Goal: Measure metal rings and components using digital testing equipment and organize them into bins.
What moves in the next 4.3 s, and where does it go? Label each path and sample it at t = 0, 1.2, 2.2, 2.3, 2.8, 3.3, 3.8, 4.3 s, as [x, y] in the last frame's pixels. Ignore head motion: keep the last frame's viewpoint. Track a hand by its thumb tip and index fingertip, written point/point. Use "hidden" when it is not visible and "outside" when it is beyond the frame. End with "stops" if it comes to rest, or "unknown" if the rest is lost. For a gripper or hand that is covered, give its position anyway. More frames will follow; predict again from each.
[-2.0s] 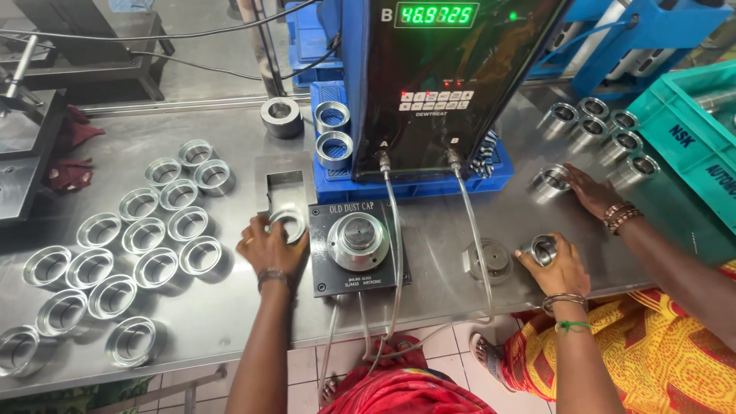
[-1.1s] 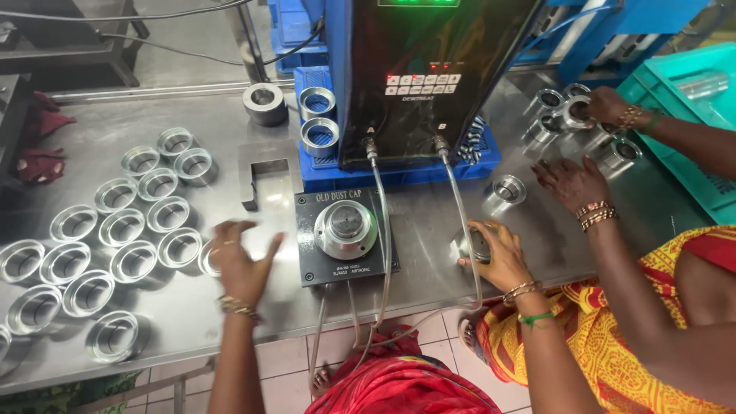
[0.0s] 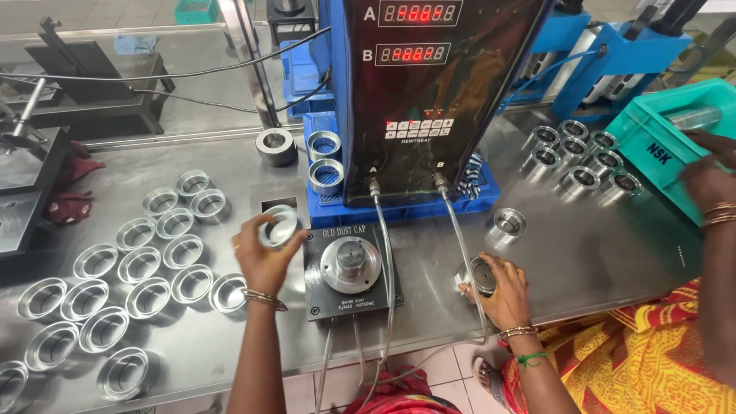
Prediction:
shiny metal ring: [277, 225] [267, 261] [190, 281] stops
shiny metal ring: [481, 276] [343, 268] [348, 268] [348, 267] [343, 274] [313, 249] [268, 263] [277, 241]
shiny metal ring: [507, 224] [507, 224] [519, 288] [518, 286] [520, 287] [517, 288] [473, 278] [476, 288]
left hand: [306, 234]/[273, 219] [290, 277]/[271, 267] [264, 265]/[245, 255] [367, 295]/[331, 246] [355, 311]/[329, 254] [345, 267]/[311, 227] [289, 272]/[274, 261] [294, 258]/[272, 241]
right hand: [462, 288]/[482, 253] [319, 297]/[330, 247] [503, 289]/[536, 270] [501, 289]/[533, 270] [497, 289]/[532, 267] [496, 289]/[534, 266] [456, 289]/[488, 252] [470, 315]/[469, 271]

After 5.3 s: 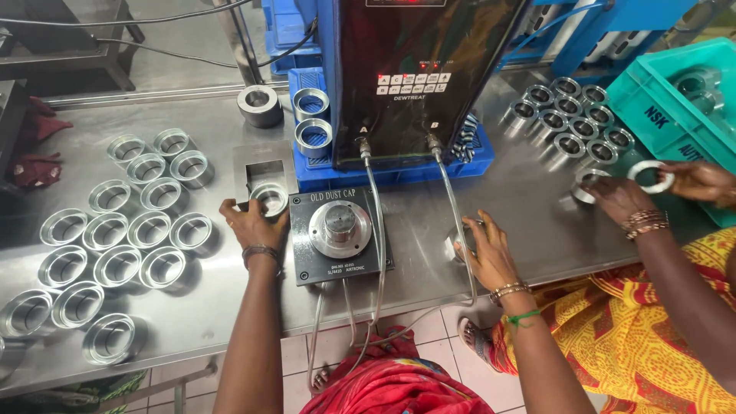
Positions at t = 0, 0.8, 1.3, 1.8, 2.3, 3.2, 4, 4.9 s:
shiny metal ring: [268, 200] [195, 266] stops
shiny metal ring: [463, 244] [451, 206] [350, 217] [346, 225] [348, 233] [352, 228] [283, 220] [236, 248]
left hand: [288, 212]/[260, 208] [333, 211]/[327, 201] [312, 214]/[321, 207] [377, 242]/[333, 204] [374, 260]/[344, 211] [371, 254]/[352, 206] [303, 239]/[289, 228] [264, 252]/[235, 247]
right hand: [455, 246]/[466, 218] [424, 219]/[449, 179] [334, 239]/[342, 194] [457, 197]/[471, 180] [498, 255]/[505, 245] [501, 256]/[506, 251] [507, 262]/[514, 260] [504, 260]/[510, 259]

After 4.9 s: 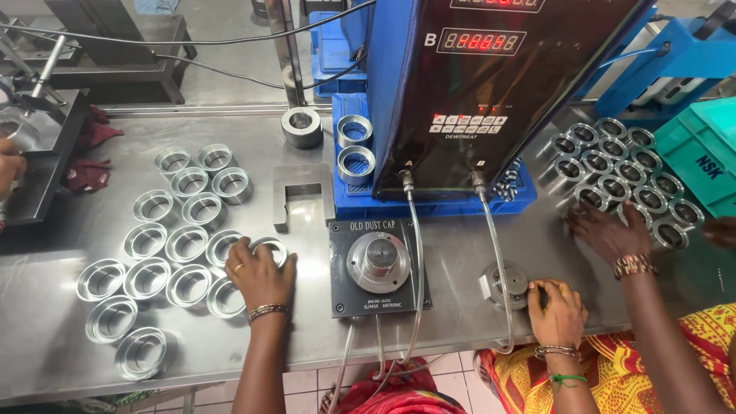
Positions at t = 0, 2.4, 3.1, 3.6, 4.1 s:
shiny metal ring: [354, 130] hidden hidden outside hidden
shiny metal ring: [355, 163] hidden hidden outside outside
right hand: [531, 287]/[537, 286] outside outside outside outside

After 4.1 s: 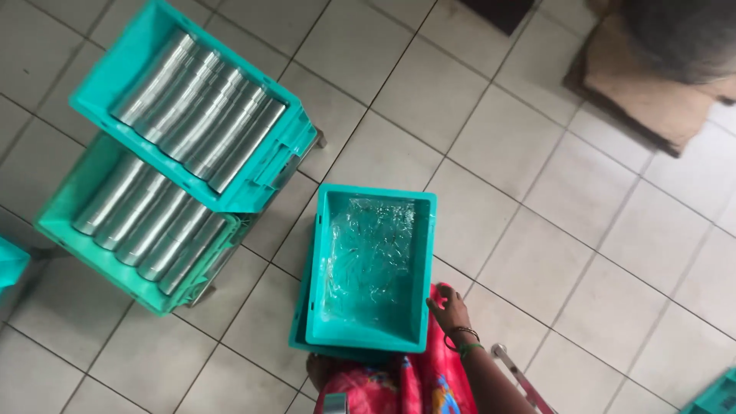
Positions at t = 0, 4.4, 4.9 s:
shiny metal ring: [335, 404] [696, 313] [696, 313]
right hand: [428, 299]/[439, 287] [629, 394]/[613, 403] [550, 402]/[542, 406]

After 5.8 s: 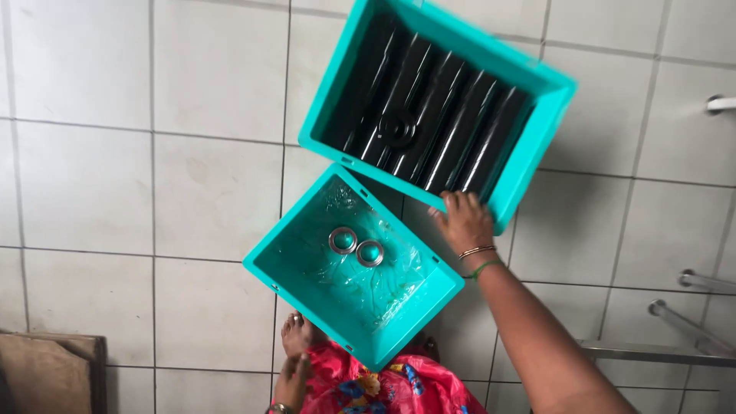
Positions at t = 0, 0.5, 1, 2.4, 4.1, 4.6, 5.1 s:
teal bin with clear plastic liner: [353, 267] [346, 293] [382, 275] outside hidden hidden hidden
teal bin of black rings: [437, 109] [422, 119] [412, 113] outside hidden hidden hidden
left hand: [305, 355]/[308, 355] [296, 327]/[291, 341] [368, 335]/[362, 339] unknown
right hand: [430, 219]/[445, 193] [474, 217]/[472, 207] [472, 214]/[471, 198] unknown

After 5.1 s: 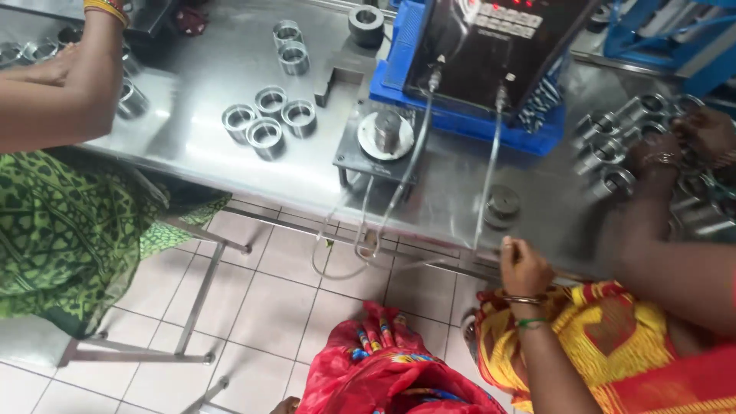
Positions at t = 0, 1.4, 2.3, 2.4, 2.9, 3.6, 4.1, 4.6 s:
left hand: [301, 411]/[305, 404] [290, 313]/[286, 315] [302, 313]/[297, 314] [303, 320]/[299, 321] [287, 323]/[283, 323] [288, 332]/[286, 334] [292, 322]/[287, 323] [296, 357]/[294, 359]
right hand: [507, 239]/[511, 242] [519, 215]/[528, 218] [515, 204]/[522, 209] [515, 204]/[523, 208] [520, 205]/[529, 212] [522, 213]/[528, 219] stops

